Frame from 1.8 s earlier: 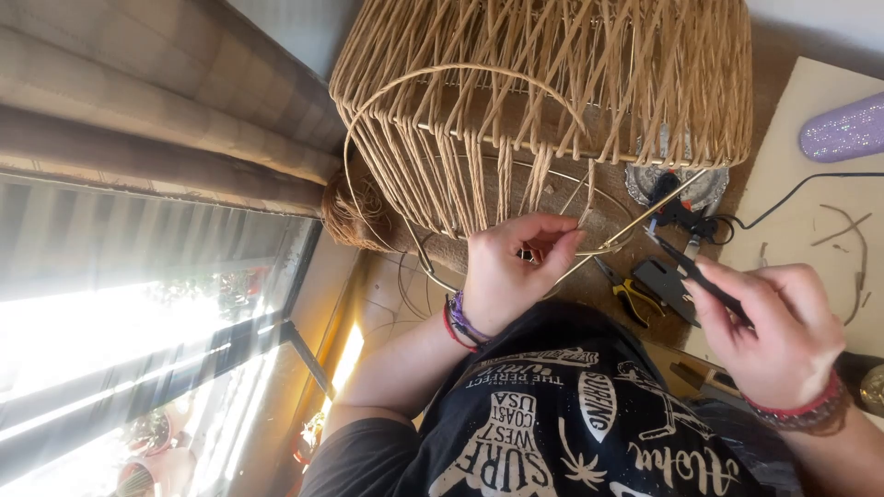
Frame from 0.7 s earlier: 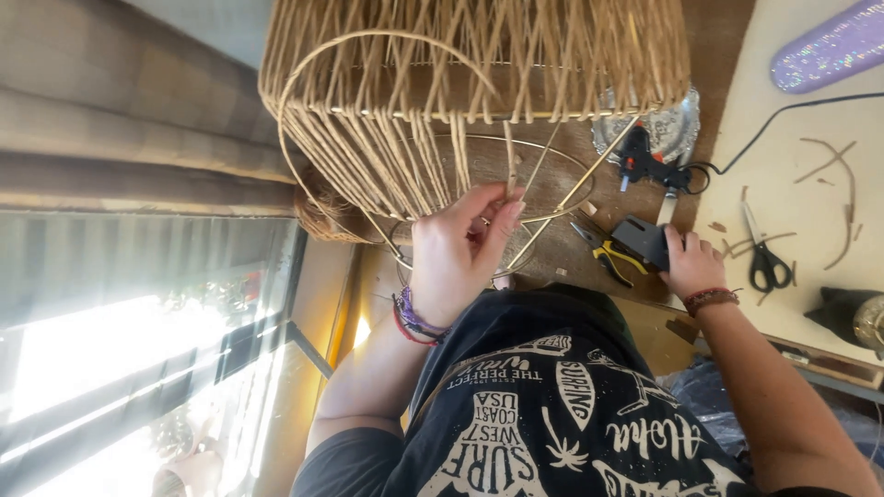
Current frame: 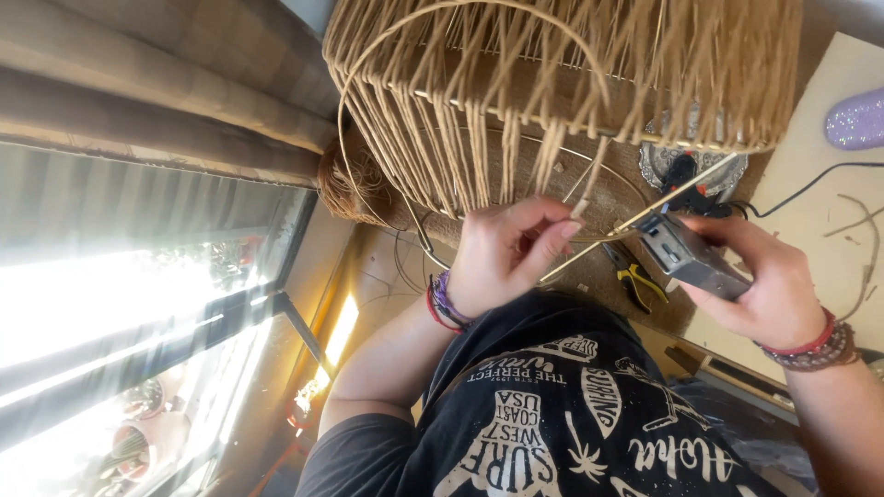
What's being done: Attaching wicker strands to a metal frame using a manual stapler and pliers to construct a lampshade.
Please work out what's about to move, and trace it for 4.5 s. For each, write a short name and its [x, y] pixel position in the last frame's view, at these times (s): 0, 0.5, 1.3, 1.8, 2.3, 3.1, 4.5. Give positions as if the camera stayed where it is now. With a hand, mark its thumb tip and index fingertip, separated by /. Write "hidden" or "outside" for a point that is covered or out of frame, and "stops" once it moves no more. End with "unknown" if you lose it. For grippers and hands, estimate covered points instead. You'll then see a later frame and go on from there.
dark gray manual stapler: [693, 258] [668, 255] [662, 259] [670, 262] [669, 264] [671, 263] [647, 258]
loose tan wicker strand: [590, 184] [572, 182] [568, 177] [573, 178] [578, 180] [596, 182] [583, 173]
left hand: [572, 227]/[577, 227] [540, 231]/[546, 225] [532, 230]/[539, 227] [539, 230]/[544, 224] [549, 232]/[553, 220] [566, 232]/[573, 219] [563, 208]/[560, 195]
right hand: [684, 276]/[689, 229] [663, 269]/[655, 218] [649, 278]/[654, 215] [665, 259]/[673, 239] [655, 291]/[667, 229] [651, 283]/[667, 230] [636, 282]/[650, 232]

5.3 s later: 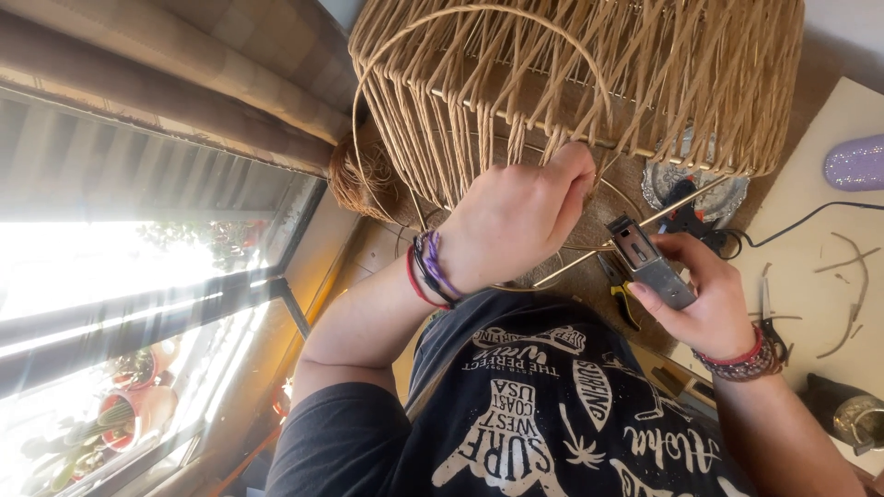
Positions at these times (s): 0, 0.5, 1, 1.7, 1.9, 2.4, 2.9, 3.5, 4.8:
dark gray manual stapler: [651, 264] [652, 263] [667, 248] [645, 249] [650, 258] [641, 259] [647, 260] [646, 264] [665, 272]
loose tan wicker strand: [608, 156] [606, 153] [595, 182] [573, 175] [575, 174] [577, 175] stops
left hand: [584, 178]/[579, 188] [587, 179]/[590, 200] [586, 239]/[577, 209] [537, 223]/[547, 213] [533, 226]/[548, 218] [535, 222]/[546, 216] [540, 224]/[550, 216] [543, 221]/[552, 218] [564, 202]/[562, 213]
right hand: [634, 287]/[653, 246] [636, 287]/[657, 243] [653, 267]/[670, 229] [636, 278]/[647, 219] [641, 284]/[650, 223] [635, 287]/[652, 221] [649, 281]/[657, 223] [649, 276]/[659, 249] [650, 296]/[672, 249]

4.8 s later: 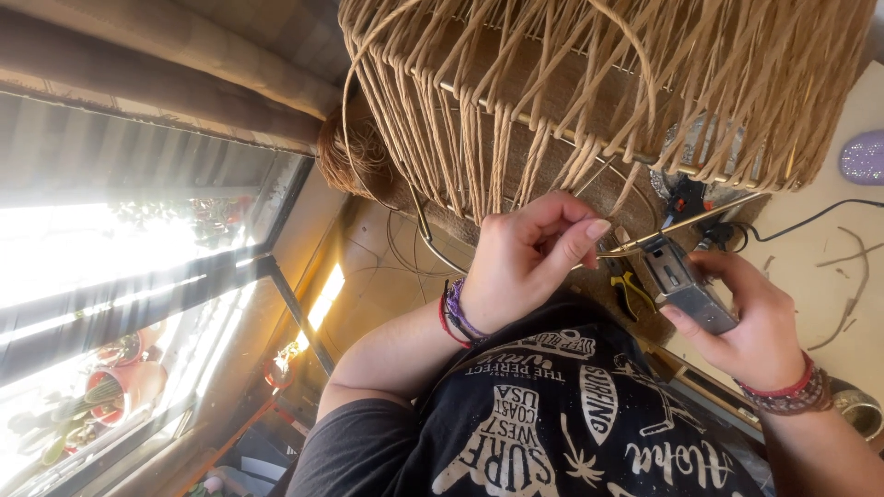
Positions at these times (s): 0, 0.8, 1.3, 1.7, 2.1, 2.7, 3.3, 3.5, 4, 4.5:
dark gray manual stapler: [687, 286] [638, 259] [659, 266] [648, 260] [643, 255] stops
left hand: [601, 230]/[595, 238] [582, 255]/[587, 248] [581, 251]/[584, 240] [583, 251]/[582, 241] [590, 253]/[596, 241] [583, 252]/[587, 242] [578, 251]/[579, 242] [581, 252]/[583, 241] [579, 247]/[580, 241] [578, 242]/[582, 246]
right hand: [668, 310]/[696, 261] [663, 308]/[678, 240] [689, 317]/[710, 254] [694, 309]/[718, 253] [685, 307]/[715, 248] [670, 304]/[687, 238] [673, 302]/[684, 239] [672, 308]/[685, 235] [680, 302]/[689, 235] [684, 275]/[692, 252]

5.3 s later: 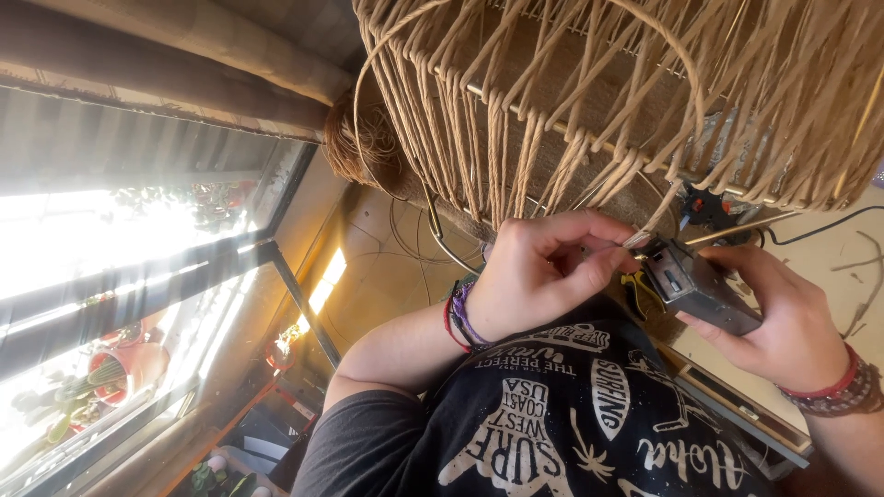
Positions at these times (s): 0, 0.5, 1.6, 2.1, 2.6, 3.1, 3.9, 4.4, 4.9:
dark gray manual stapler: [698, 286] [698, 291] [740, 298] [684, 259] [680, 251] stops
yellow and black needle-nose pliers: [638, 289] [638, 289] [638, 289] [638, 289] [634, 269] [749, 313] [694, 314] [685, 315] [690, 321]
loose tan wicker strand: [658, 214] [663, 216] [689, 208] [700, 231] [700, 231] [700, 231] [723, 208] [726, 200] [724, 193]
left hand: [618, 258]/[629, 235] [625, 258]/[630, 245] [630, 241]/[640, 228] [694, 319]/[722, 317] [702, 323]/[732, 323] [641, 243]/[648, 203] [673, 225]/[684, 221] stops
right hand: [687, 319]/[708, 258] [681, 319]/[704, 262] [704, 316]/[727, 290] [663, 273]/[707, 270] [621, 297]/[648, 279] [723, 329]/[711, 312] [656, 348]/[706, 309] [647, 357]/[700, 321] [651, 367]/[721, 343]

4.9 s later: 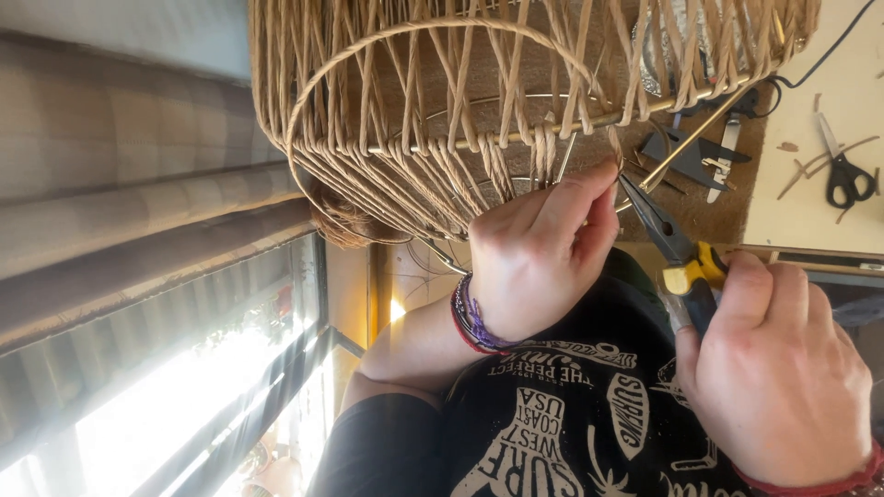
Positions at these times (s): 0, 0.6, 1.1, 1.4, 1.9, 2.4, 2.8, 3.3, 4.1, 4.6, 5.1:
yellow and black needle-nose pliers: [689, 266] [699, 270] [702, 272] [701, 266] [710, 264] [705, 272] [668, 258] [716, 228] [633, 213] stops
black tweezers: [659, 178] [659, 178] [659, 178] [659, 178] [659, 178] [659, 178] [659, 178] [659, 178] [659, 178] [704, 198] [650, 261]
loose tan wicker strand: [616, 146] [614, 162] [610, 159] [610, 159] [610, 156] [582, 172] [569, 169] [578, 161] [411, 169] [411, 169] [562, 180]
left hand: [606, 184]/[611, 175] [602, 218]/[604, 205] [602, 203]/[599, 190] [600, 200]/[598, 187] [594, 192]/[598, 183] [574, 219]/[575, 206] [563, 226]/[565, 213] [565, 225]/[563, 209] [694, 301]/[742, 300] [569, 257]/[569, 237] [570, 234]/[561, 211]
right hand: [693, 316]/[751, 263] [712, 313]/[734, 249] [727, 314]/[751, 250] [725, 305]/[751, 243] [757, 311]/[766, 250] [755, 323]/[685, 302] [712, 292]/[662, 307] [724, 275]/[706, 257] [673, 180]/[679, 167] [697, 203]/[687, 180] [680, 222]/[669, 207]

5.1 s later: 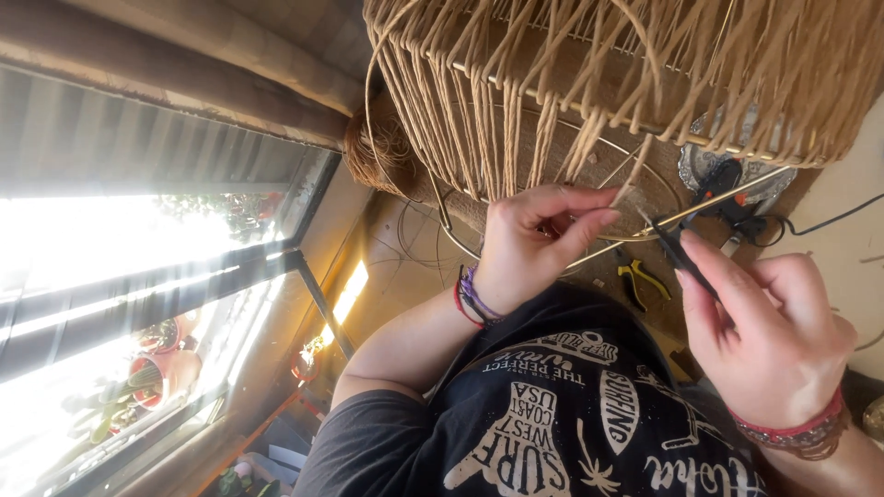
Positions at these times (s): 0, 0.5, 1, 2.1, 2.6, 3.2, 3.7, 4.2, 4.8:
black tweezers: [680, 254] [483, 90] [491, 102] [539, 69] [547, 77] [539, 63] [533, 58] [522, 52] hidden
loose tan wicker strand: [634, 171] [624, 165] [626, 167] [624, 158] stops
left hand: [614, 221]/[616, 199] [605, 217]/[605, 197] [605, 218]/[610, 196] [601, 199]/[602, 187] stops
right hand: [694, 262]/[695, 242] [668, 256]/[662, 238] [673, 254]/[663, 237] [686, 247]/[649, 216] [690, 237]/[649, 211] [669, 251]/[653, 213] [663, 249]/[654, 215] [662, 251]/[653, 215] [658, 262]/[647, 219]

